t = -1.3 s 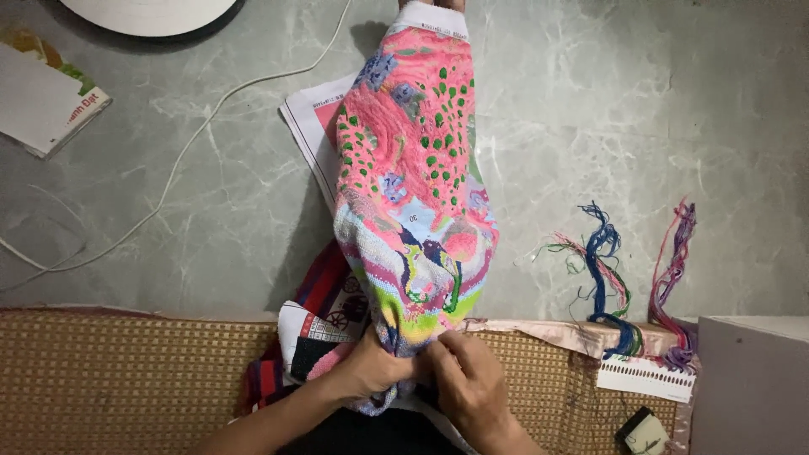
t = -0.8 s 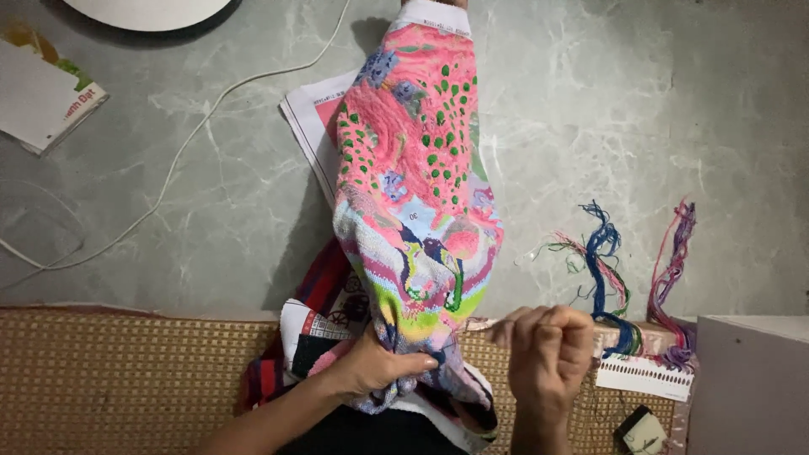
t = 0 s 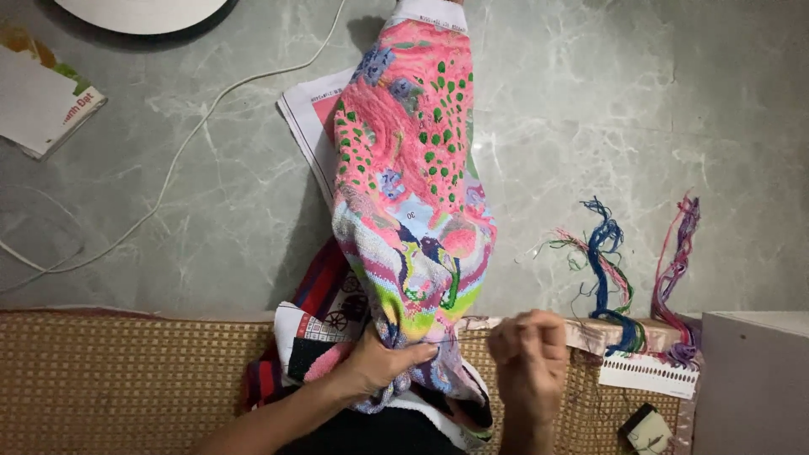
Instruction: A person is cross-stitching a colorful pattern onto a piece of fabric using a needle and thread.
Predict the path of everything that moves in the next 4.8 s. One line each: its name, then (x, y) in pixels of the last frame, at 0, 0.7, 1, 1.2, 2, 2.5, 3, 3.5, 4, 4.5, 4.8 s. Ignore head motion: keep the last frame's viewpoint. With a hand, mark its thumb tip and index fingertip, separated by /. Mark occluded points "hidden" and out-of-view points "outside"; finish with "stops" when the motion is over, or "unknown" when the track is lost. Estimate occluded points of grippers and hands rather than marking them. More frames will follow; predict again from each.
needle with dark thread: (498, 331) (510, 321) (518, 320) (509, 328) (438, 348) (437, 346) (437, 345) (437, 340) (435, 341) (432, 345) (431, 347)
right hand: (523, 328)/(523, 322) (545, 316)/(545, 312) (556, 316)/(558, 312) (541, 323)/(540, 321) (449, 365)/(440, 346) (451, 363)/(440, 345) (449, 360)/(439, 346) (442, 361)/(437, 339) (442, 356)/(434, 336) (439, 355)/(438, 349) (440, 355)/(436, 353)

